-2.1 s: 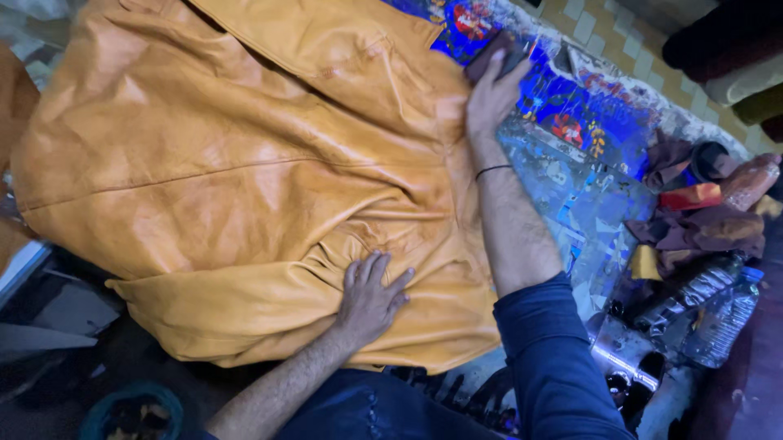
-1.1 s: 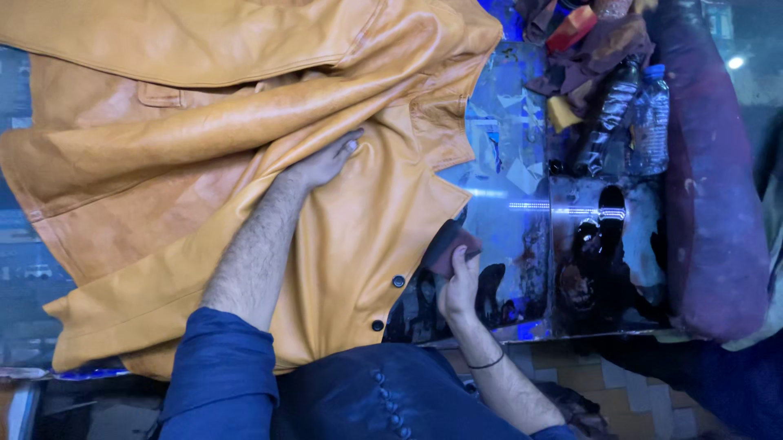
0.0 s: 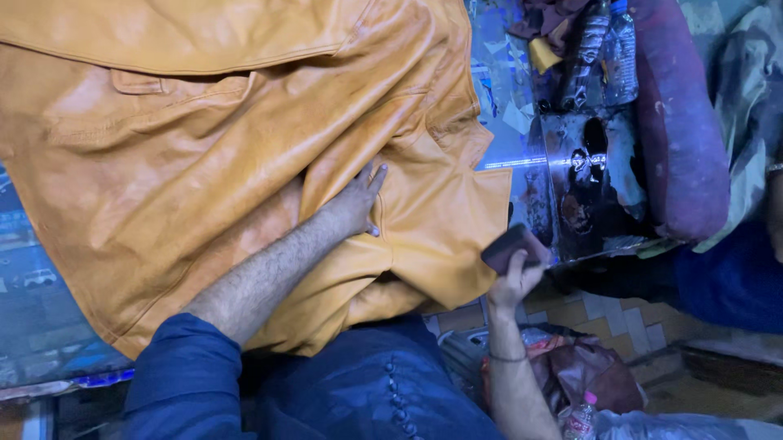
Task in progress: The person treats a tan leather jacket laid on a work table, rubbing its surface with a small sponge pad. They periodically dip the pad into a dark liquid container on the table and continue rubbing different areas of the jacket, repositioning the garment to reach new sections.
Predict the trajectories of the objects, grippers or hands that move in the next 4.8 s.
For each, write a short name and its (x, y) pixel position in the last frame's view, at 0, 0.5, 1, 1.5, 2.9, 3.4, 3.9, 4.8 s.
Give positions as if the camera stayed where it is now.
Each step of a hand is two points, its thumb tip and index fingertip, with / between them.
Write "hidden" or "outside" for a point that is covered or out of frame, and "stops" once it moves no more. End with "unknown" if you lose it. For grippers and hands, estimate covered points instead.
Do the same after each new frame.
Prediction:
dark maroon sponge pad: (514, 251) (453, 126) (480, 195) (444, 179) (417, 154) (429, 164) (398, 179) (400, 190)
left hand: (375, 238)/(385, 166) (371, 259)/(352, 210) (427, 200)/(432, 154) (405, 234)/(404, 190) (397, 253)/(397, 208) (394, 255)/(373, 216) (392, 256)/(372, 226) (390, 247)/(368, 194)
right hand: (518, 244)/(521, 232) (469, 113)/(455, 99) (499, 194)/(483, 177) (442, 181)/(449, 172) (434, 167)/(421, 142) (418, 182)/(418, 166) (405, 186)/(405, 168) (410, 193)/(408, 172)

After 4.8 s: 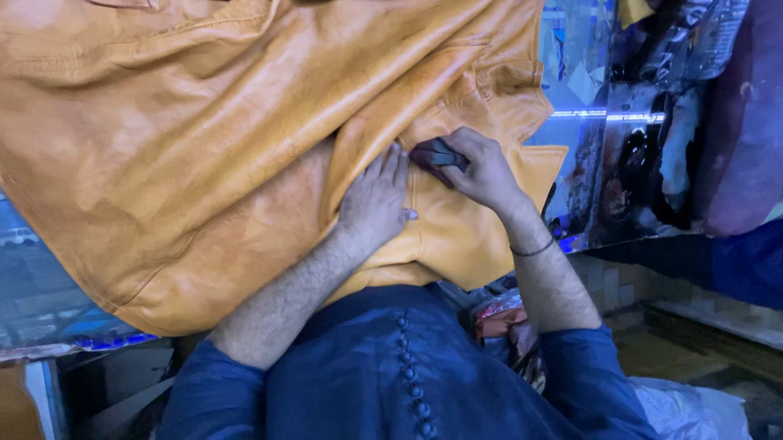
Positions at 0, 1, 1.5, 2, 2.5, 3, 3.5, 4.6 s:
tan leather jacket: (275, 110) (265, 119) (293, 109) (308, 110) stops
dark maroon sponge pad: (437, 156) (509, 180) (465, 188) (435, 175) (431, 157) (472, 155) (487, 153) (449, 217)
left hand: (417, 219)/(399, 156) (406, 173)/(375, 156) (385, 181)/(392, 161) (385, 204)/(400, 153) (376, 212)/(387, 151) (373, 219)/(387, 156) (373, 217)/(388, 155) (389, 201)/(389, 168)
right hand: (447, 161)/(449, 137) (497, 189)/(499, 171) (474, 179)/(479, 165) (436, 199)/(427, 179) (416, 226)/(412, 223) (462, 185)/(458, 169) (484, 175)/(480, 158) (468, 216)/(453, 200)

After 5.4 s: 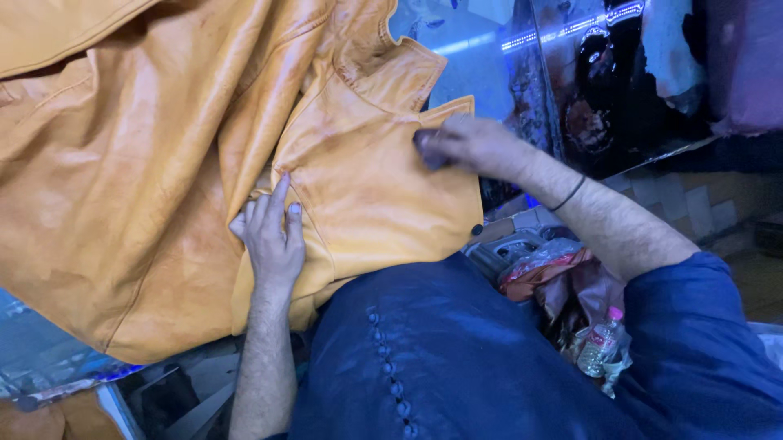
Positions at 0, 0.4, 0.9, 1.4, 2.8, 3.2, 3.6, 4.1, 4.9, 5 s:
tan leather jacket: (184, 141) (184, 141) (184, 141) (184, 141) (154, 94) (96, 94) (149, 101) (122, 121) (148, 125) (137, 123)
dark maroon sponge pad: (431, 147) (469, 136) (431, 135) (517, 66) outside outside outside outside outside outside
left hand: (298, 207)/(286, 175) (301, 206)/(290, 175) (303, 206)/(292, 173) (320, 215)/(297, 175) (207, 280)/(156, 260) outside (247, 119)/(226, 98) (270, 108)/(271, 92) outside outside
right hand: (454, 142)/(435, 128) (475, 164)/(456, 147) (463, 129)/(440, 103) (500, 92)/(502, 72) outside outside outside outside unknown

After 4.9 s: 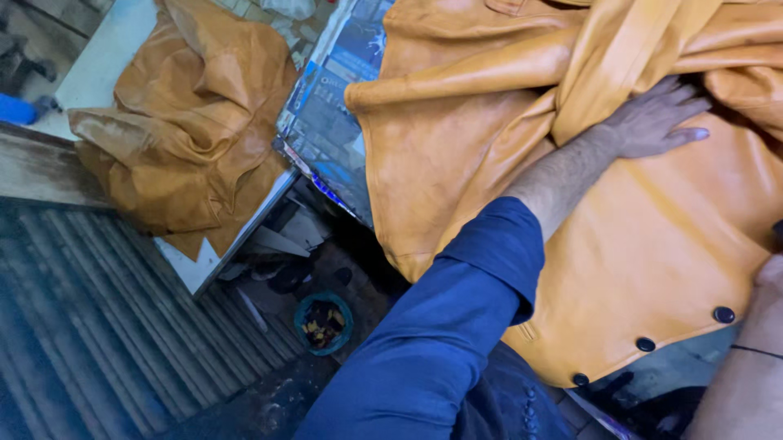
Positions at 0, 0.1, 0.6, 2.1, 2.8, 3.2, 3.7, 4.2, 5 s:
tan leather jacket: (563, 147) (561, 140) (562, 160) (663, 143) (663, 143) (663, 143) (663, 143) (561, 130) (576, 105)
left hand: (736, 135)/(741, 84) (737, 130)/(738, 81) (673, 221)/(710, 171) (663, 216)/(702, 173) (674, 212)/(712, 174) (663, 214)/(694, 182) (661, 213)/(689, 183) (667, 183)/(698, 174) outside

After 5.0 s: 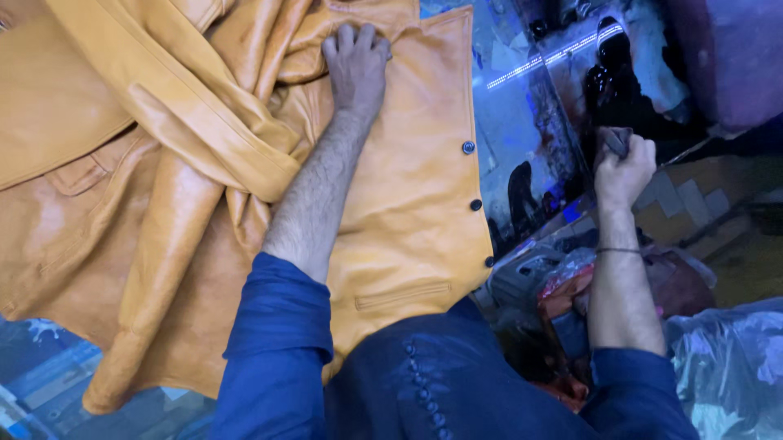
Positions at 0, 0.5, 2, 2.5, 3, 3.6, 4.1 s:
tan leather jacket: (226, 183) (232, 165) (223, 173) (228, 187) (229, 190) (227, 185) (227, 179)
dark maroon sponge pad: (614, 143) (461, 231) (395, 161) (458, 132) (364, 199) (346, 110) (349, 117)
right hand: (617, 143)/(628, 138) (469, 223)/(463, 209) (409, 205)/(393, 207) (452, 136)/(452, 118) (377, 186)/(359, 172) (351, 150)/(335, 135) (362, 157)/(344, 139)

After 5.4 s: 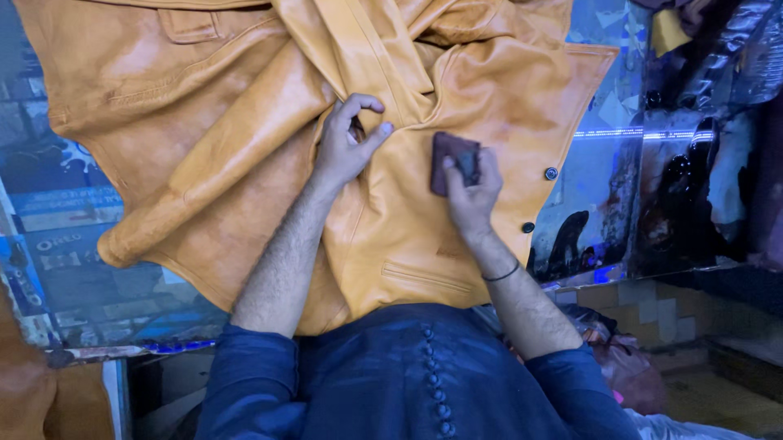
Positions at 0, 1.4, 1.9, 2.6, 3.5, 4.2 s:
dark maroon sponge pad: (454, 164) (414, 162) (426, 146) (452, 154) (397, 179) (399, 153)
left hand: (388, 130)/(376, 111) (428, 70)/(414, 57) (423, 50)/(408, 44) (393, 140)/(368, 114) (370, 131)/(372, 121) (376, 124)/(386, 98)
right hand: (445, 164)/(455, 158) (427, 155)/(436, 146) (435, 135)/(443, 124) (464, 146)/(467, 131) (410, 174)/(422, 168) (406, 152)/(416, 149)

